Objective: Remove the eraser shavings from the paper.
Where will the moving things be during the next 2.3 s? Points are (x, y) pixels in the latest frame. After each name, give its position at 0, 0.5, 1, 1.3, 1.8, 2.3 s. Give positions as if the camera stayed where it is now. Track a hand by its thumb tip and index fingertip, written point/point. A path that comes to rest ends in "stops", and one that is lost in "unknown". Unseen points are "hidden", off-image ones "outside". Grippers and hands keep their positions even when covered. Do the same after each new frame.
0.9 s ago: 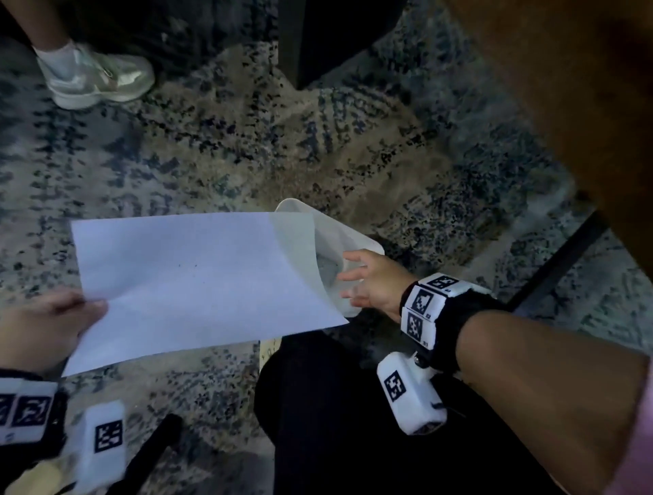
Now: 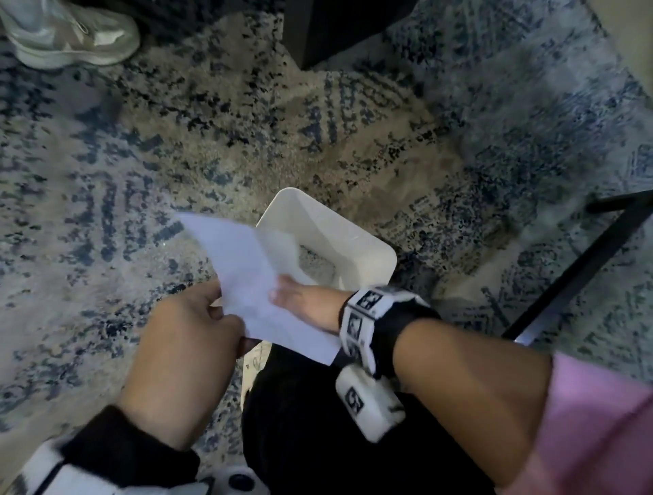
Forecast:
white sheet of paper: (260, 286) (277, 269) (280, 272) (274, 278) (270, 266) (260, 271)
left hand: (236, 332)/(264, 310) (257, 317)/(275, 275) (254, 319)/(275, 290) (247, 322)/(270, 282) (239, 314)/(267, 284) (221, 326)/(256, 284)
right hand: (276, 294)/(279, 285) (318, 271)/(333, 251) (292, 257)/(301, 231) (303, 277)/(312, 274) (313, 282)/(321, 266) (317, 252)/(333, 237)

